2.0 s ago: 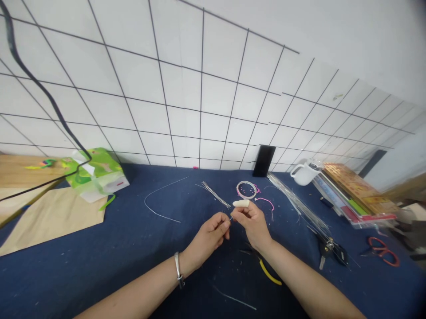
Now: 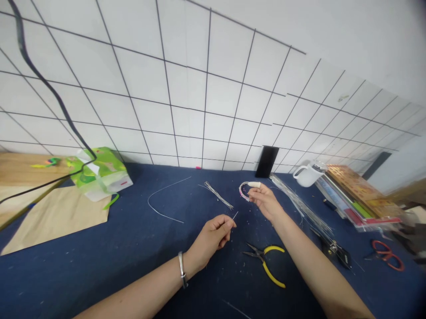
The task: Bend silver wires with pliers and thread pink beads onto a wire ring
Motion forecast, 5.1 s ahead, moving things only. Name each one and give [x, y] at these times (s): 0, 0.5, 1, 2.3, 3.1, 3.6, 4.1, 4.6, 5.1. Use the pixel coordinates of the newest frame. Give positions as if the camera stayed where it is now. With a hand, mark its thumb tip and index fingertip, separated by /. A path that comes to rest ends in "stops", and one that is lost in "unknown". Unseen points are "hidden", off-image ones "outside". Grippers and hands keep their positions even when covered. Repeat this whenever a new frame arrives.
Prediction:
long curved silver wire: [234, 216] [211, 274] [199, 269] [205, 263] [208, 274] [208, 274] [207, 273] [208, 272] [218, 289]
left hand: [233, 223]/[235, 228] [231, 221]/[233, 228] [221, 212]/[223, 219] [228, 216]/[230, 223] [238, 230]/[239, 239] [238, 230]/[238, 238] [235, 227]/[237, 236] [232, 223]/[233, 231] [236, 229]/[238, 231]
right hand: [251, 193]/[248, 186] [244, 214]/[243, 207] [228, 255]/[227, 253] [243, 223]/[239, 214] [247, 222]/[243, 212] [247, 222]/[243, 212] [247, 219]/[245, 210] [247, 217]/[244, 212] [255, 208]/[235, 210]

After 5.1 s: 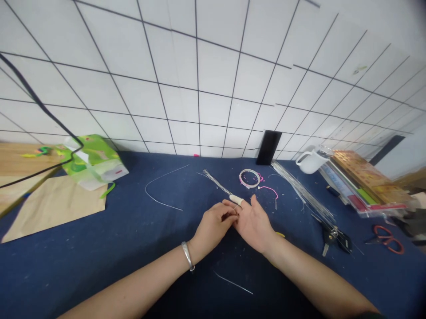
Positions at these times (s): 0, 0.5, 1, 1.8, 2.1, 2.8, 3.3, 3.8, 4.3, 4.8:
long curved silver wire: [216, 274] [212, 284] [217, 255] [217, 255] [211, 258] [217, 291] [209, 278] stops
left hand: [235, 216]/[237, 219] [237, 217]/[237, 221] [232, 207]/[230, 213] [227, 202]/[232, 209] [226, 203]/[234, 211] [236, 216]/[242, 228] [238, 221]/[243, 229] [237, 222]/[235, 236] [237, 221]/[241, 231] [238, 221]/[235, 237]
right hand: [256, 195]/[234, 197] [252, 199]/[230, 200] [238, 214]/[238, 205] [239, 208]/[238, 199] [248, 200]/[247, 189] [248, 207]/[244, 192] [250, 212]/[249, 195] [249, 215]/[244, 201] stops

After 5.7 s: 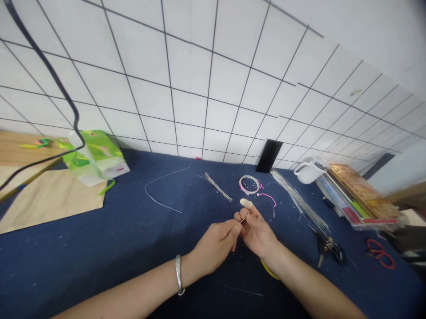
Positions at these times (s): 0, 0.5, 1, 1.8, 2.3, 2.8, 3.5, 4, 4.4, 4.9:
long curved silver wire: [216, 283] [213, 282] [208, 277] [239, 221] [206, 283] [211, 286] [204, 277] [218, 291] [208, 276] [226, 289]
left hand: [240, 225]/[237, 246] [239, 225]/[237, 246] [239, 225]/[241, 239] [236, 226]/[233, 236] [236, 225]/[237, 238] [237, 227]/[240, 240] [233, 220]/[236, 230] [234, 219]/[235, 230] [233, 216]/[235, 227] [235, 221]/[236, 222]
right hand: [248, 217]/[246, 202] [246, 217]/[245, 203] [246, 217]/[244, 202] [249, 224]/[243, 215] [250, 216]/[249, 199] [251, 215]/[247, 201] [245, 211]/[245, 204] [242, 214]/[242, 207] [242, 214]/[240, 208] [239, 217]/[235, 208]

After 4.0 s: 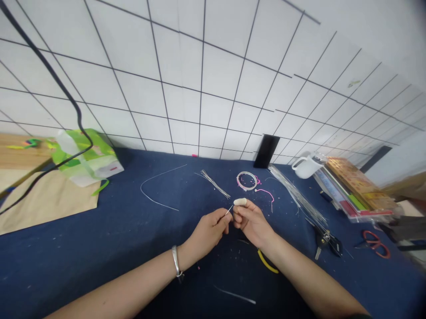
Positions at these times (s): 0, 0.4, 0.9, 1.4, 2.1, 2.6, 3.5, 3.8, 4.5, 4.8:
long curved silver wire: [215, 286] [205, 272] [223, 284] [202, 281] [199, 277] [199, 279] [196, 279] [195, 279] stops
left hand: [230, 215]/[232, 226] [230, 213]/[232, 223] [232, 217]/[233, 218] [233, 219]/[232, 234] [232, 220]/[230, 233] [230, 222]/[229, 231] [229, 222]/[227, 229] stops

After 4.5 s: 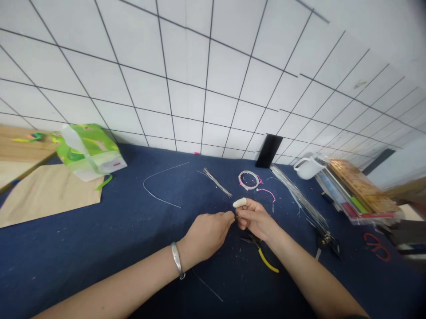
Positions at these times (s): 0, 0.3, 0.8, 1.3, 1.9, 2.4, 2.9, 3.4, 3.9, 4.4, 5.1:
long curved silver wire: [196, 275] [195, 274] [188, 274] [188, 274] [187, 273] [186, 277] [192, 274] [191, 274] [191, 273] [188, 274] [195, 273]

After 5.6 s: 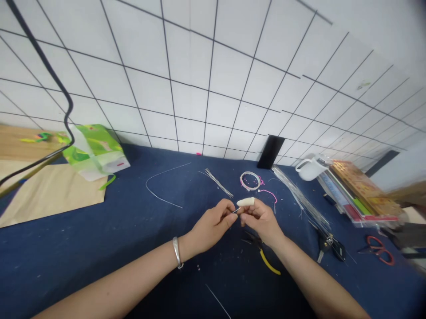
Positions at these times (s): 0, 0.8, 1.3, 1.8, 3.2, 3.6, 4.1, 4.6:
long curved silver wire: [206, 285] [235, 202] [236, 206] [204, 286] [180, 243] [177, 240] [182, 245] [193, 264]
left hand: [236, 215]/[236, 214] [233, 207]/[236, 215] [235, 209]/[238, 214] [237, 217]/[239, 223] [219, 195]/[220, 199] [216, 192]/[217, 197] [217, 196]/[220, 199] [231, 211]/[232, 216]
right hand: [243, 215]/[241, 204] [257, 203]/[254, 203] [252, 202]/[247, 197] [244, 211]/[242, 200] [221, 232]/[218, 230] [215, 231]/[205, 231] [226, 214]/[224, 207] [238, 203]/[238, 195]

